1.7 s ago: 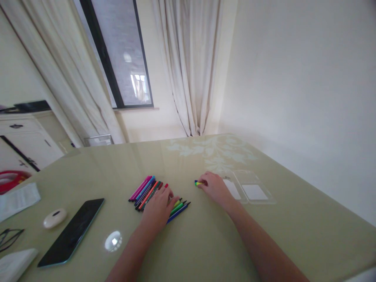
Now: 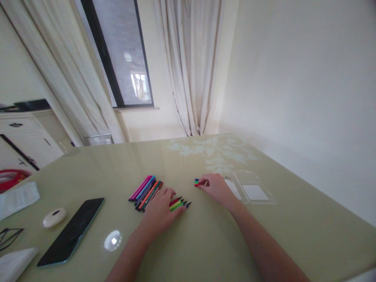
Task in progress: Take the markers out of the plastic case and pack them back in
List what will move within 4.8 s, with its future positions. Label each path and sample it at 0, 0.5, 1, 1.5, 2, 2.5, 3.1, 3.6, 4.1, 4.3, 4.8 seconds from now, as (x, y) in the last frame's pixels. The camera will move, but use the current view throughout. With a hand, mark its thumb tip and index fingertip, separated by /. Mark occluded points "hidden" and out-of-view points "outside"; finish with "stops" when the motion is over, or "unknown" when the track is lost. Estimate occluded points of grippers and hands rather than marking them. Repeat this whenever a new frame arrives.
brown marker: (154, 193) (162, 191) (172, 189) (167, 188) (169, 202) stops
dark green marker: (150, 196) hidden hidden hidden (158, 186) (178, 190) (165, 189) (168, 197) stops
orange marker: (149, 195) (149, 195) (149, 195) (149, 195) (149, 195) (149, 195) (149, 195) (154, 187) (178, 191) (178, 194) (161, 188)
brown cap: (161, 184) (170, 184) (178, 183) (198, 177) (208, 185) hidden hidden hidden (208, 185) stops
dark green cap: hidden hidden hidden hidden (160, 184) (186, 187) (203, 173) (208, 183) hidden hidden hidden
orange cap: (157, 183) (157, 183) (157, 183) (157, 183) (157, 183) (157, 183) (157, 184) (157, 184) (184, 190) (183, 192) (200, 175)
left hand: (182, 204)/(176, 199) (173, 195)/(170, 194) (170, 191)/(170, 192) (171, 189)/(168, 194) (154, 192)/(152, 191) (175, 192)/(176, 191) (174, 191)/(165, 193) (152, 190)/(150, 191) (177, 194)/(177, 193) (182, 197)/(179, 196) (170, 189)/(163, 190)
right hand: (201, 185)/(198, 185) (201, 186)/(203, 186) (189, 187)/(188, 181) (197, 179)/(193, 179) (207, 184)/(205, 184) (187, 190)/(183, 183) (202, 175)/(199, 174) (208, 186)/(207, 184) (184, 191)/(181, 188) (183, 194)/(179, 194) (199, 176)/(196, 177)

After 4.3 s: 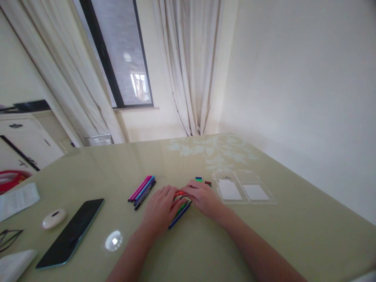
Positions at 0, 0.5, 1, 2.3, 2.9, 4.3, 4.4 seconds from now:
orange marker: (178, 194) (161, 188) hidden hidden hidden hidden hidden
black marker: (145, 196) hidden hidden (178, 189) (161, 188) hidden hidden
indigo marker: (144, 192) (144, 192) (144, 192) (144, 192) hidden (178, 189) (178, 191)
orange cap: (183, 193) (200, 175) (208, 179) hidden hidden (208, 183) (208, 183)
black cap: (154, 183) hidden hidden (185, 187) (204, 173) (206, 179) (206, 179)
indigo cap: hidden hidden hidden (153, 181) hidden (183, 188) (183, 190)
left hand: (182, 197)/(178, 197) (169, 189)/(163, 191) (167, 191)/(164, 194) (175, 192)/(178, 190) (169, 187)/(161, 194) (176, 192)/(176, 191) (180, 194)/(178, 193)
right hand: (183, 194)/(179, 194) (199, 176)/(196, 177) (211, 178)/(208, 181) (186, 190)/(182, 183) (202, 173)/(198, 173) (183, 192)/(180, 186) (182, 195)/(179, 190)

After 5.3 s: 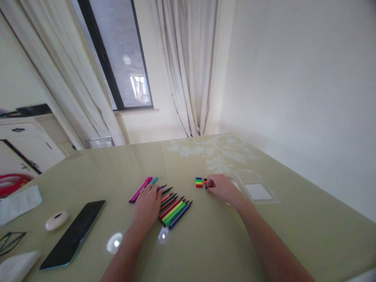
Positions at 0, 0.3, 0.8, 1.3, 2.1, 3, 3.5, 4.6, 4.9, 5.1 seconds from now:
light blue marker: (154, 182) (154, 182) (151, 187) (179, 190) (157, 190) (156, 195) stops
magenta marker: (142, 189) (142, 189) (142, 189) (142, 189) (142, 189) (163, 182) (175, 194) (149, 196) stops
pink marker: (139, 190) (139, 190) (139, 190) (139, 190) (139, 190) (139, 190) (139, 190) (147, 183) (179, 190) (180, 196)
light blue cap: (156, 179) (156, 179) (156, 182) (187, 188) (209, 173) (203, 187) hidden (201, 188) stops
magenta cap: (150, 179) (150, 179) (150, 179) (150, 179) (150, 179) (172, 176) (185, 193) (206, 173) (207, 177) (207, 177)
pink cap: (147, 179) (147, 179) (147, 179) (147, 179) (147, 179) (147, 179) (147, 179) (155, 175) (183, 189) (182, 191)
left hand: (160, 189)/(160, 190) (162, 190)/(162, 191) (147, 192)/(147, 190) (176, 192)/(178, 192) (162, 188)/(157, 188) (161, 184)/(162, 185) (181, 195)/(172, 202) (146, 184)/(146, 186) (174, 192)/(176, 191) (182, 197)/(177, 199)
right hand: (210, 190)/(209, 189) (211, 190)/(210, 190) (202, 183)/(205, 187) (187, 190)/(183, 189) (208, 174)/(205, 174) (197, 187)/(195, 180) (184, 193)/(182, 193) (205, 173)/(203, 173) (184, 192)/(180, 189) (181, 197)/(179, 196)

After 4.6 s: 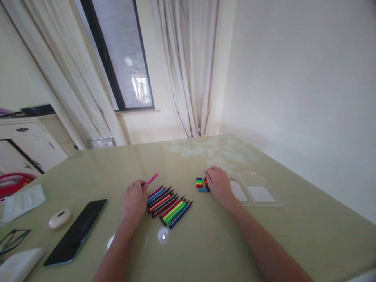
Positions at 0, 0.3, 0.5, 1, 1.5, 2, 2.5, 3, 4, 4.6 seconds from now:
dark blue marker: (181, 215) (181, 215) (181, 215) (181, 215) (181, 215) (181, 215) (181, 215) (180, 204) (168, 196) (168, 197)
green marker: (176, 213) (176, 213) (176, 213) (176, 213) (176, 213) (176, 213) (176, 213) (176, 202) hidden hidden
yellow-green marker: (173, 211) (173, 211) (173, 211) (173, 211) (173, 211) (173, 211) (173, 211) (176, 201) hidden hidden
red marker: (172, 208) (172, 208) (172, 208) (172, 208) (172, 208) (172, 208) (172, 208) (172, 198) hidden hidden
pink marker: (148, 183) (179, 189) (180, 196) (175, 197) (156, 191) (152, 193) (149, 196) (146, 197) hidden (141, 187)
pink cap: (156, 175) (183, 189) (182, 191) (180, 195) (196, 181) (201, 192) (201, 191) stops
left hand: (147, 184)/(147, 186) (174, 192)/(176, 192) (182, 197)/(178, 199) (183, 196)/(173, 203) (168, 187)/(158, 197) (157, 187)/(153, 188) (172, 193)/(159, 187) (184, 201)/(163, 186) (165, 190)/(151, 178) (167, 192)/(162, 197)
right hand: (206, 174)/(203, 173) (184, 192)/(180, 189) (181, 197)/(179, 196) (181, 196)/(178, 197) (193, 181)/(192, 184) (203, 192)/(202, 193) (200, 187)/(199, 188) (210, 174)/(208, 177) (210, 173)/(207, 176) (209, 179)/(210, 182)

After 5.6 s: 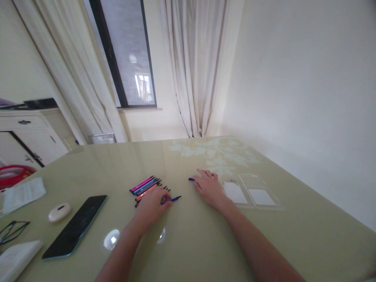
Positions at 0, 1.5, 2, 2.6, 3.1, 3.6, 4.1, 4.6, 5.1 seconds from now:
dark blue marker: (172, 201) (179, 190) (185, 209) (185, 213) stops
green marker: hidden hidden (157, 201) (164, 193) (171, 195) (173, 192) (177, 191) (180, 194) (181, 208)
dark blue cap: (192, 179) (187, 186) (196, 204) stops
green cap: (199, 179) (199, 179) (199, 179) (199, 179) (190, 188) (187, 185) (185, 189) (189, 189) (193, 204)
left hand: (169, 200)/(170, 201) (177, 191)/(180, 190) (187, 211)/(187, 212) (161, 194)/(160, 196) (167, 197)/(166, 198) (173, 193)/(172, 194) (177, 192)/(178, 192) (181, 196)/(181, 196) (163, 189)/(162, 191)
right hand: (196, 183)/(193, 180) (190, 187)/(188, 186) (200, 183)/(198, 185) (207, 180)/(201, 179) (192, 186)/(190, 187) (188, 184)/(186, 186) (187, 187)/(185, 189) (193, 180)/(191, 182) (197, 182)/(196, 185)

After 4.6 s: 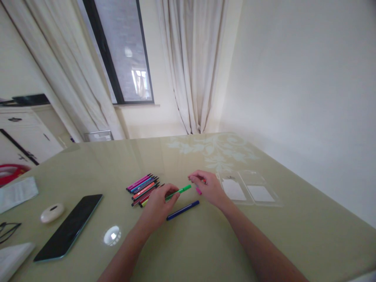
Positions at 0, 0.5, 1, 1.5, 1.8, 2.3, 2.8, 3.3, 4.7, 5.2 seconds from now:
green marker: (178, 193) (179, 208) stops
yellow-green marker: (145, 203) (158, 192) (167, 192) (171, 192) (174, 192) (178, 191) (177, 206) stops
pink marker: (137, 182) (137, 182) (137, 182) (137, 182) (137, 182) (137, 182) (137, 182) (141, 180) (173, 179) (176, 181)
green cap: (187, 187) (192, 202) stops
yellow-green cap: hidden (194, 180) (187, 188) (185, 187) (182, 189) (187, 187) (190, 200) stops
pink cap: (199, 190) (199, 190) hidden hidden hidden hidden hidden (197, 190) (197, 172) (193, 174)
left hand: (179, 193)/(179, 194) (160, 186)/(160, 189) (167, 192)/(165, 194) (171, 193)/(169, 195) (174, 192)/(172, 195) (179, 193)/(178, 195) (166, 190)/(166, 193) (133, 182)/(134, 180) (169, 182)/(172, 179) (172, 183)/(175, 180)
right hand: (191, 177)/(189, 180) (196, 179)/(195, 182) (189, 187)/(187, 187) (185, 187)/(185, 188) (182, 188)/(180, 189) (188, 180)/(186, 182) (198, 188)/(198, 190) (198, 189)/(196, 190) (197, 171)/(199, 170) (194, 174)/(194, 171)

